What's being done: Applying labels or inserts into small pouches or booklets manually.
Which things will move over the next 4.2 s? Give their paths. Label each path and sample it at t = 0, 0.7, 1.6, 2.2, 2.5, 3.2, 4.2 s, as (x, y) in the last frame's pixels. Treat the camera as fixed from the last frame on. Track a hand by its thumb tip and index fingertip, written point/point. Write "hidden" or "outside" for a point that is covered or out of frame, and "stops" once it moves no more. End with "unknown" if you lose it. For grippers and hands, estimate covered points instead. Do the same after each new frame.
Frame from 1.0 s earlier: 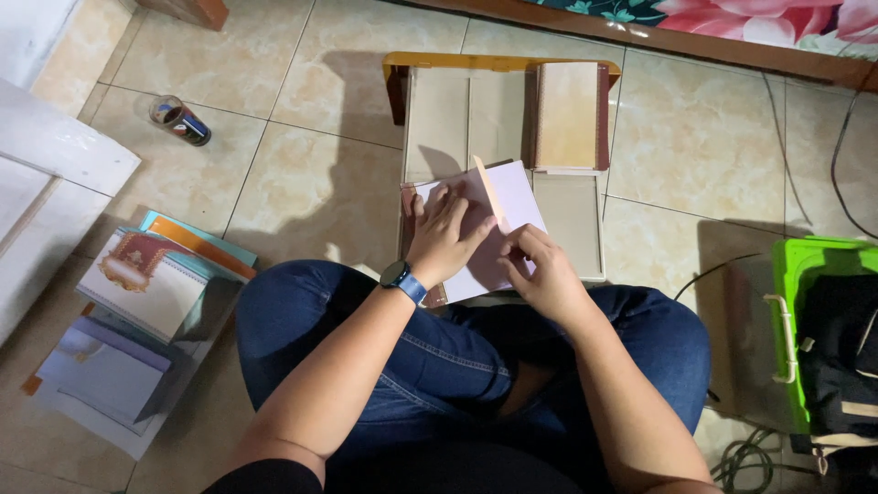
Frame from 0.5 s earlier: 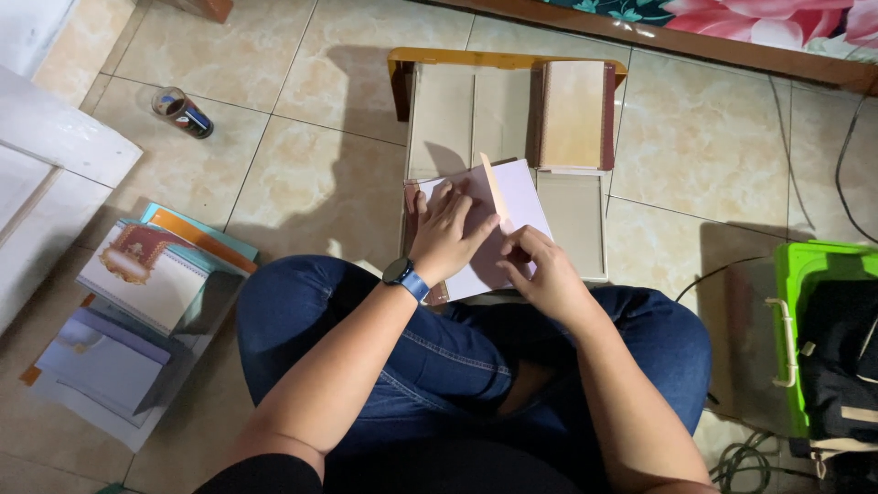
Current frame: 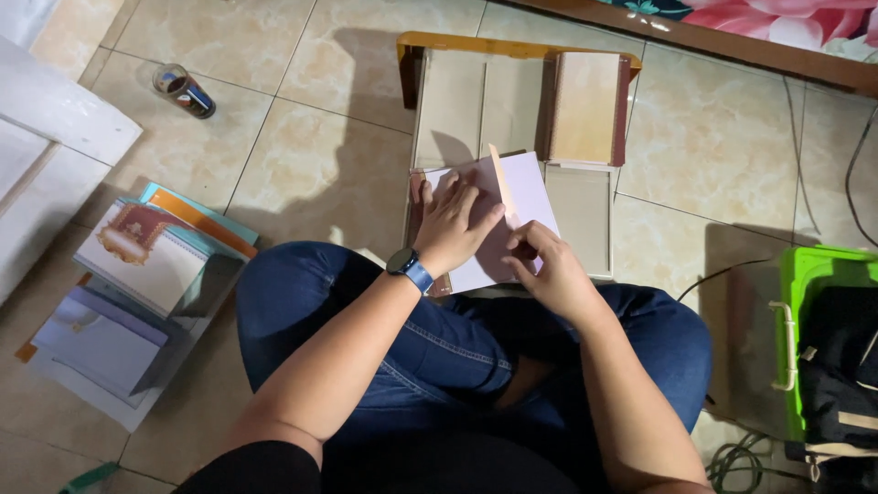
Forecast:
cream and maroon card with white inside: (488, 224) (479, 225) (461, 225) (465, 226) (463, 226) (464, 266) (600, 111)
left hand: (507, 203)/(484, 199) (512, 213)/(484, 200) (445, 167)/(420, 144) (457, 199)/(450, 164) (454, 197)/(446, 161) (485, 272)/(468, 223) (566, 126)/(548, 103)
right hand: (504, 261)/(511, 247) (513, 248)/(520, 226) (487, 265)/(487, 228) (485, 209)/(465, 173) (494, 236)/(491, 184) (552, 239)/(558, 188) (618, 146)/(639, 117)

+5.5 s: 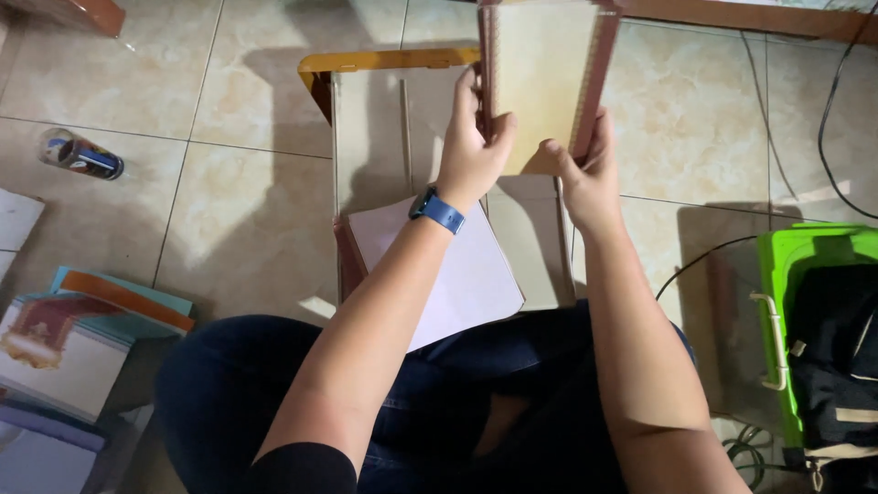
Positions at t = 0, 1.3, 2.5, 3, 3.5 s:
stack of folded cream and maroon cards: (545, 85) (539, 97) (457, 108) (529, 116) (522, 122)
left hand: (510, 121)/(480, 62) (521, 122)/(512, 90) (441, 141)/(406, 101) (498, 134)/(481, 100) (500, 140)/(472, 111)
right hand: (549, 148)/(571, 104) (584, 153)/(598, 129) (471, 156)/(475, 112) (549, 151)/(556, 130) (548, 150)/(552, 137)

